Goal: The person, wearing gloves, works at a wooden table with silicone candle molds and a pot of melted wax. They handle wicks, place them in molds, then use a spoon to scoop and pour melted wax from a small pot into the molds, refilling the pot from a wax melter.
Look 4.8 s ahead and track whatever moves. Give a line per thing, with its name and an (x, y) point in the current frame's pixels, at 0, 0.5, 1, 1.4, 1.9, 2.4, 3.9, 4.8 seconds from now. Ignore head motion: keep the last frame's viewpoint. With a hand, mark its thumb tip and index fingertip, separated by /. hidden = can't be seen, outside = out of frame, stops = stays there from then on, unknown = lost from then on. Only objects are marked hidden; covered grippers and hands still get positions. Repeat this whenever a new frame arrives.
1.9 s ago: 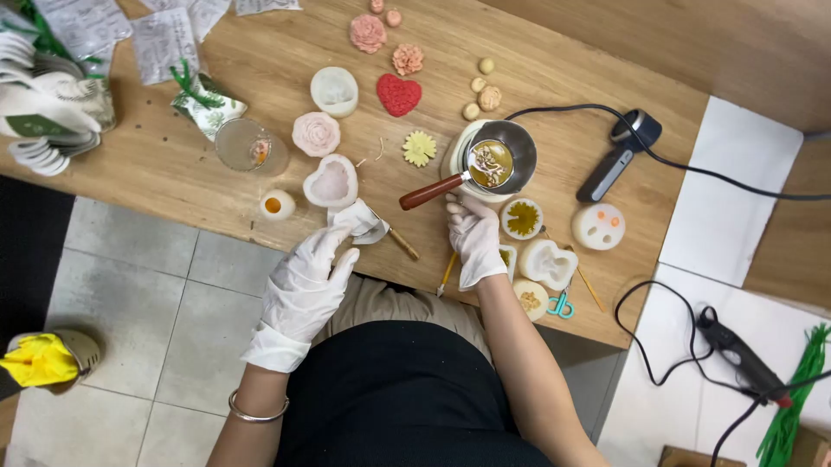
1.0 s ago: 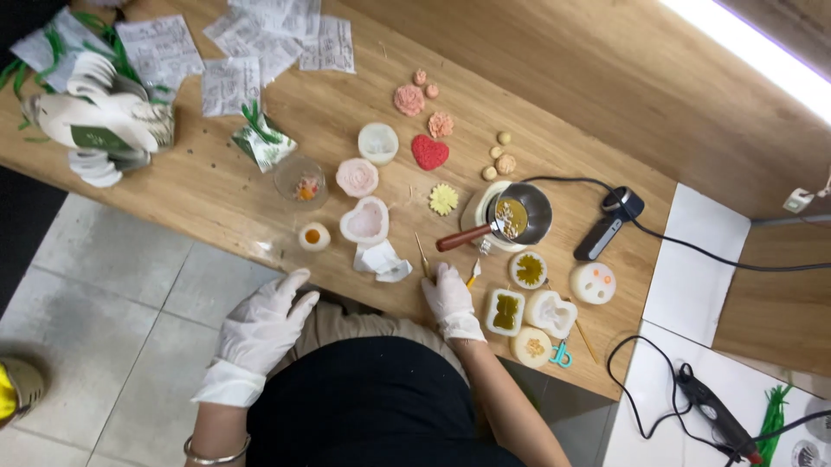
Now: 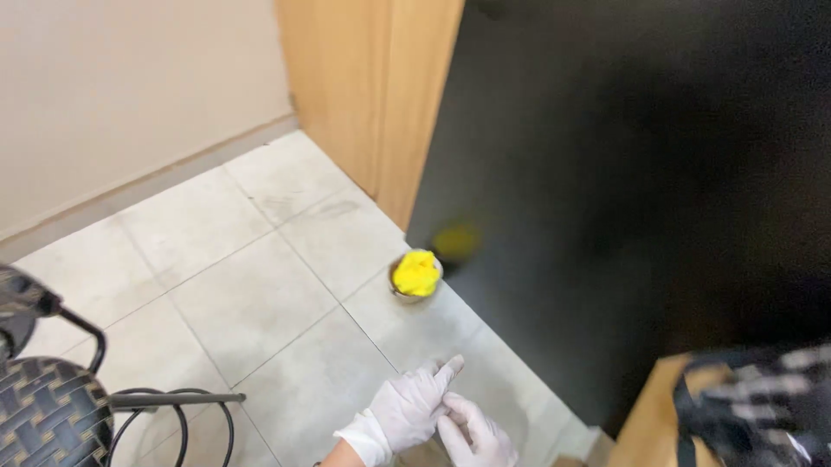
left hand: (446, 408)/(456, 361) (184, 188)/(102, 185) outside outside outside outside outside outside
right hand: (441, 423)/(444, 399) (243, 243)/(245, 237) outside outside outside outside unknown

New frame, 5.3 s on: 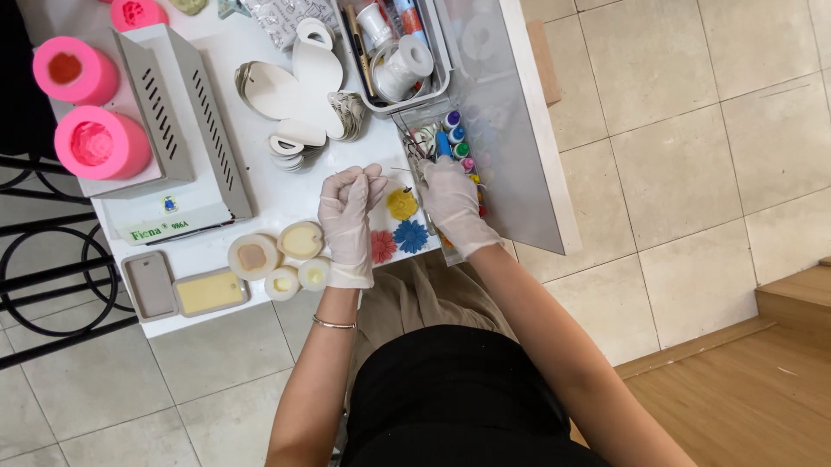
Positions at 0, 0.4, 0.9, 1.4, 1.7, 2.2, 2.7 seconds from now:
candle wick with metal tab: (393, 170) (384, 200) (432, 244) (348, 306) (275, 383) outside outside
candle wick with metal tab: hidden (409, 177) (450, 270) (459, 258) (383, 305) outside hidden
left hand: (359, 181)/(358, 174) (364, 195)/(357, 180) (446, 255)/(445, 231) (327, 303)/(321, 279) (252, 390)/(235, 369) outside outside
right hand: (420, 184)/(424, 169) (447, 150)/(438, 147) (454, 242)/(444, 237) (427, 254)/(419, 240) (351, 318)/(341, 301) outside outside

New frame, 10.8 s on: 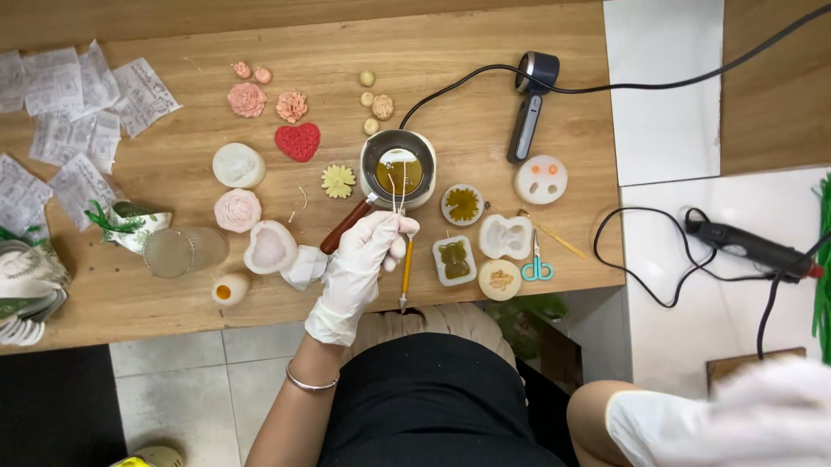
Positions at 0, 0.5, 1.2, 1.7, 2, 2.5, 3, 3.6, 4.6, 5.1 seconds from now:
candle wick with metal tab: (393, 192) (414, 225) (381, 241) (392, 252) (389, 250) (396, 246) (414, 226) (455, 152) (455, 123) (455, 123)
candle wick with metal tab: (404, 189) (438, 225) (406, 243) (411, 253) (409, 251) (411, 256) (428, 231) (464, 152) (460, 157) (457, 155)
left hand: (392, 224)/(412, 230) (393, 255)/(403, 258) (352, 253)/(366, 242) (353, 245)/(370, 234) (367, 254)/(379, 240) (361, 246)/(371, 233) (343, 266)/(344, 245) (310, 264)/(316, 247) (302, 261)/(308, 244) (306, 260)/(310, 243)

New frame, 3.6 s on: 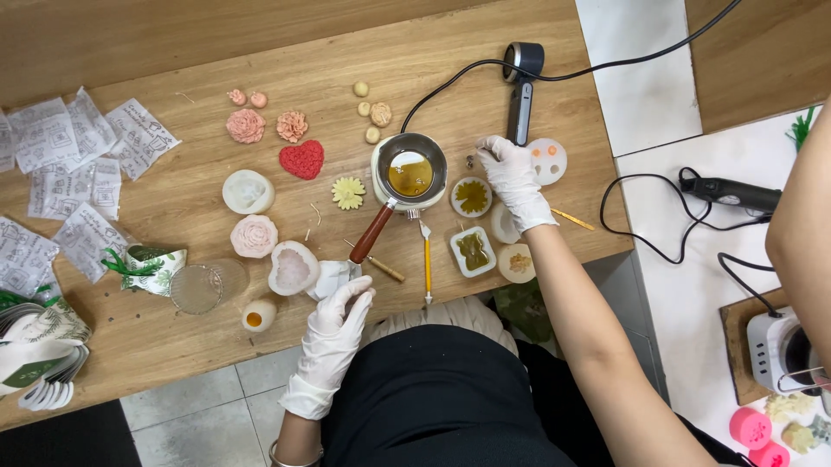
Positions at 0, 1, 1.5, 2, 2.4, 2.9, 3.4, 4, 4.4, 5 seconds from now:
candle wick with metal tab: (473, 158) (464, 130) stops
candle wick with metal tab: (476, 156) (471, 159) (467, 158) (436, 159) (414, 165) (490, 183) (471, 233) stops
left hand: (368, 297)/(368, 279) (360, 296)/(361, 278) (364, 294)/(362, 277) (371, 293)/(369, 277) (361, 303)/(360, 288) (363, 296)/(363, 280) (379, 245)/(354, 215) (329, 275)/(314, 257) (336, 275)/(329, 258) (343, 272)/(337, 257)
right hand: (479, 151)/(479, 144) (468, 170)/(481, 160) (469, 171)/(474, 165) (449, 155)/(451, 153) (425, 167)/(432, 162) (488, 170)/(493, 175) (542, 211)/(538, 210) (490, 161)/(485, 155) (490, 155)/(493, 152) (501, 170)/(501, 165)

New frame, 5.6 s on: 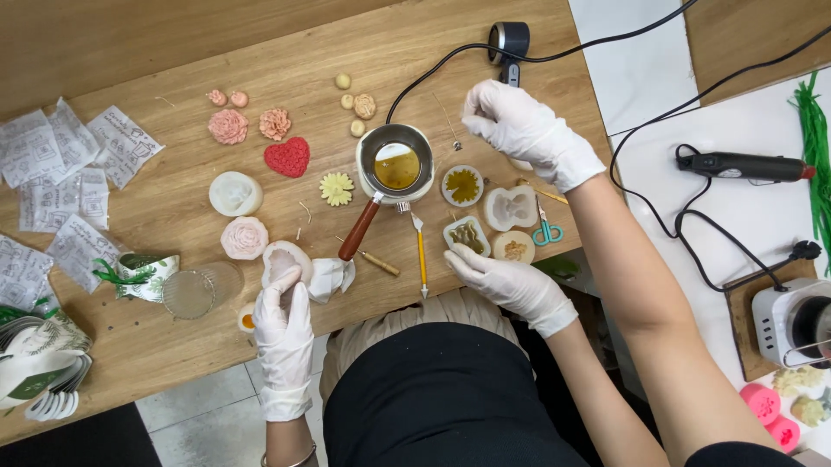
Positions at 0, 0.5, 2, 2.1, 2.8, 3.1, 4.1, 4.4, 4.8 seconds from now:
gold long-handled spoon: (551, 195) (551, 195) (551, 195) (551, 195) (551, 195) (537, 206) (613, 151) (625, 158) (619, 157)
left hand: (301, 288)/(296, 273) (285, 294)/(282, 278) (265, 307)/(266, 294) (264, 305)/(265, 291) (269, 308)/(270, 293) (262, 303)/(258, 289) (512, 170)/(498, 169) (505, 172)/(497, 171) (488, 172)/(488, 172)
right hand: (465, 126)/(469, 121) (398, 154)/(401, 145) (381, 281)/(396, 272) (379, 284)/(396, 273) (533, 258)/(540, 251) (549, 219)/(559, 205) (612, 185)/(615, 184) (621, 190)/(623, 194) (618, 190)/(620, 193)

